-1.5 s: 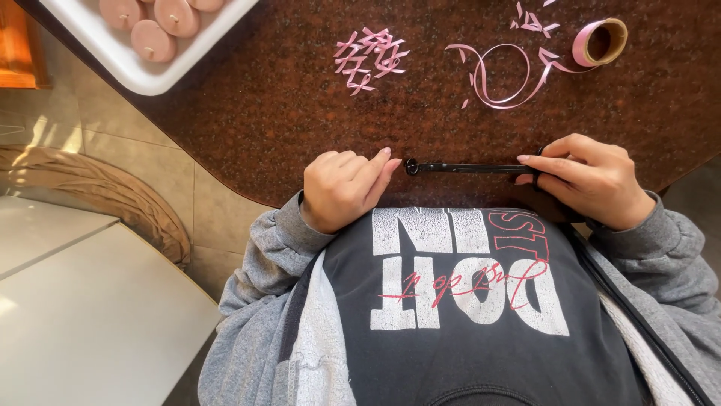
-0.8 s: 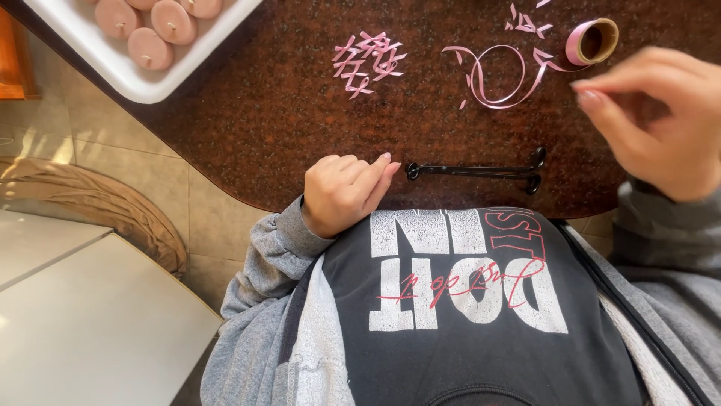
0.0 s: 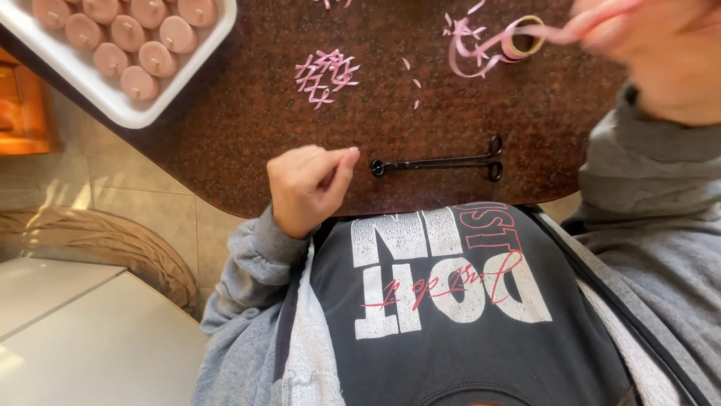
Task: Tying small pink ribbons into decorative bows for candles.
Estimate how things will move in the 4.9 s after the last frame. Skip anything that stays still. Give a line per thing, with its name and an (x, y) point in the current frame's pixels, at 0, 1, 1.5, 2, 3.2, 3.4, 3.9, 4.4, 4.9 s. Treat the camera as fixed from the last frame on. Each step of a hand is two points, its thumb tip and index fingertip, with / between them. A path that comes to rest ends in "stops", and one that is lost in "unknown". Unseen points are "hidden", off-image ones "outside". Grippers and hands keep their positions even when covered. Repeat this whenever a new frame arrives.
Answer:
thin pink ribbon: (518, 36) (461, 99) (462, 88) (446, 87) (445, 87) (444, 85) (454, 74) (449, 83) (462, 85)
left hand: (355, 153)/(356, 159) (455, 108)/(458, 107) (431, 97)/(433, 75) (439, 95)/(449, 59) (439, 92)/(452, 82) (436, 88)/(444, 85) (427, 80)/(429, 79) (433, 87)/(436, 85) (441, 97)/(443, 96)
right hand: (614, 43)/(598, 30) (465, 100)/(480, 111) (463, 64)/(468, 55) (444, 90)/(467, 73) (440, 103)/(475, 84) (440, 101)/(469, 81) (466, 49)/(476, 55) (450, 77)/(451, 57) (465, 57)/(476, 62)

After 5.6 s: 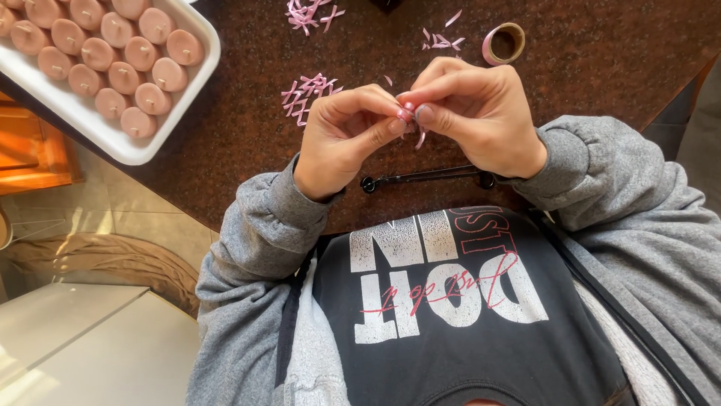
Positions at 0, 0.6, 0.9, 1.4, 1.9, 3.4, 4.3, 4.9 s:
thin pink ribbon: (413, 116) (422, 115) (422, 113) (419, 117) (416, 121) (399, 102) stops
left hand: (402, 123)/(402, 119) (411, 117)/(412, 98) (397, 121)/(414, 106) (388, 130)/(405, 116) (396, 123)/(408, 115) (387, 100)/(361, 81) (406, 118)/(405, 85) (398, 111)/(404, 100)
right hand: (416, 111)/(405, 97) (416, 98)/(413, 88) (415, 89)/(413, 85) (412, 95)/(411, 88) (410, 102)/(401, 89) (399, 102)/(398, 99) (406, 103)/(413, 97) (407, 101)/(411, 103)

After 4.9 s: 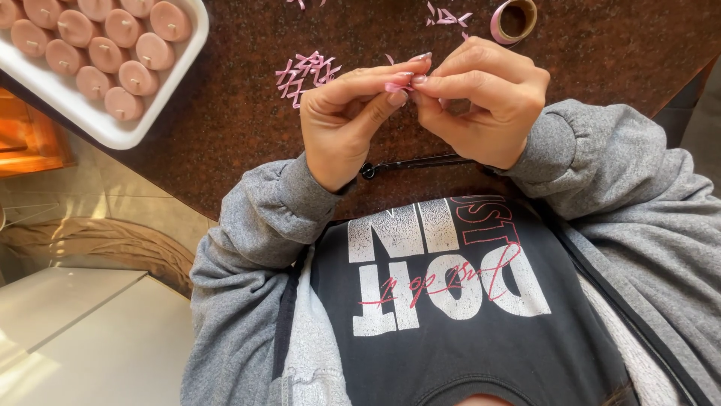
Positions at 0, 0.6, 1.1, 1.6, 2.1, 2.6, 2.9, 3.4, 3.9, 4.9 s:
thin pink ribbon: (400, 86) (402, 80) (402, 81) (404, 88) (404, 88) (400, 92) (402, 90) (401, 76) (419, 79) (410, 87)
left hand: (403, 94)/(409, 82) (409, 95)/(414, 73) (413, 96)/(414, 74) (412, 99)/(414, 81) (413, 100)/(416, 79) (414, 101)/(413, 88) (406, 97)/(412, 89) (380, 68)/(390, 70) (405, 96)/(407, 94) (411, 91)/(410, 93)
right hand: (412, 83)/(416, 85) (413, 75)/(423, 77) (413, 79)/(422, 79) (412, 79)/(424, 82) (413, 82)/(426, 83) (412, 83)/(421, 89) (412, 84)/(424, 90) (417, 66)/(422, 68) (424, 45)/(435, 47) (411, 72)/(417, 76)

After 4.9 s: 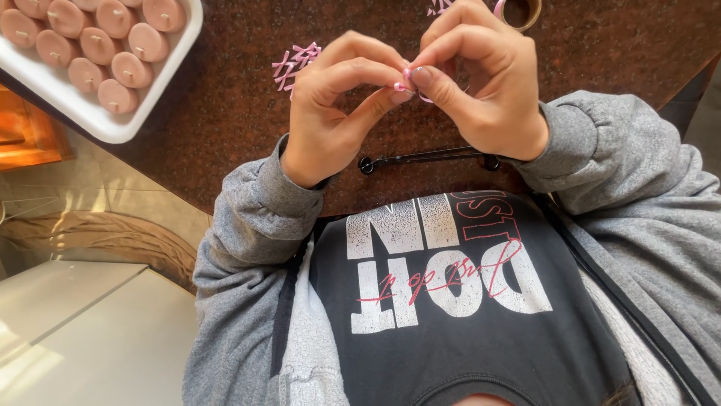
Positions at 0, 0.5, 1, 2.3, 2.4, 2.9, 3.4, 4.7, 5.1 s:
thin pink ribbon: (408, 83) (412, 88) (416, 91) (421, 93) (420, 94) (405, 99) (409, 94) (410, 83) (409, 78)
left hand: (409, 88)/(409, 90) (395, 85)/(410, 78) (399, 80)/(396, 83) (404, 127)/(402, 121) (405, 127)/(402, 121) (403, 99)/(386, 106) (404, 94)/(392, 100) (400, 80)/(407, 76) (394, 76)/(399, 74)
right hand: (409, 68)/(416, 72) (418, 66)/(418, 67) (412, 90)/(398, 75) (423, 102)/(399, 114) (422, 102)/(399, 114) (399, 101)/(403, 94) (402, 89)/(413, 90) (411, 72)/(422, 75) (417, 60)/(423, 70)

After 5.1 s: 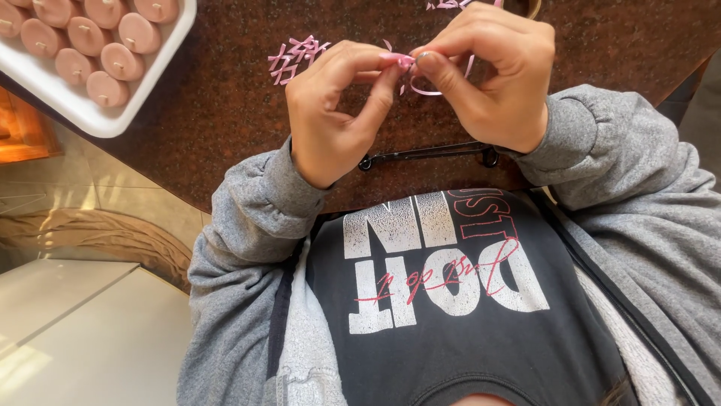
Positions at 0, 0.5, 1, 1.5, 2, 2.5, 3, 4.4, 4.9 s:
thin pink ribbon: (410, 68) (432, 63) (416, 62) (426, 59) (421, 59) (421, 59) (422, 57) (427, 58) (419, 68)
left hand: (394, 65)/(400, 63) (403, 74)/(403, 49) (400, 70)/(401, 64) (408, 78)/(409, 66) (404, 78)/(407, 71) (403, 78)/(402, 69) (404, 78)/(408, 62) (404, 71)/(406, 77) (398, 73)/(405, 71)
right hand: (418, 49)/(424, 60) (439, 28)/(446, 49) (405, 83)/(402, 50) (417, 57)/(428, 55) (407, 58)/(412, 55) (413, 59)/(420, 60) (410, 52)/(421, 49) (432, 49)/(435, 50) (413, 73)/(421, 70)

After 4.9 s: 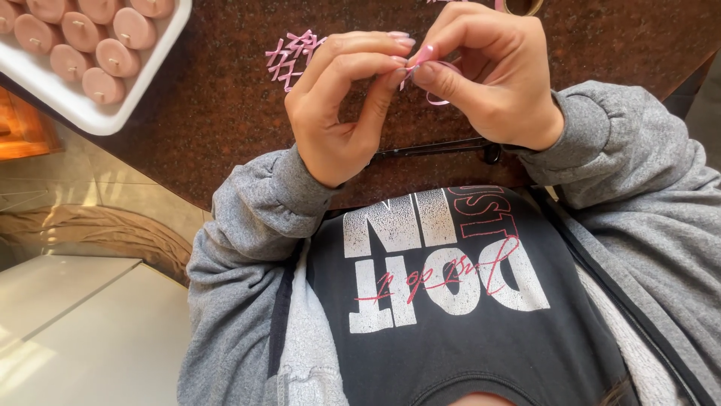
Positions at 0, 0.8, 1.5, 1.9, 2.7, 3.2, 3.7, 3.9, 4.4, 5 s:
thin pink ribbon: (416, 63) (415, 62) (424, 54) (415, 62) (419, 59) (418, 53) (423, 53) (423, 50) (427, 50) (407, 57)
left hand: (394, 69)/(401, 66) (397, 70)/(395, 73) (407, 69)/(407, 75) (398, 68)/(403, 67) (399, 67)/(403, 64) (396, 63)/(397, 68) (404, 70)/(400, 77) (403, 64)/(403, 71) (409, 71)/(408, 74) (376, 57)/(385, 60)
right hand: (411, 68)/(419, 65) (408, 68)/(420, 65) (424, 49)/(435, 48) (416, 65)/(420, 60) (431, 34)/(427, 38) (419, 61)/(416, 52) (412, 58)/(421, 54) (417, 49)/(426, 51) (428, 41)/(431, 41) (411, 58)/(414, 58)

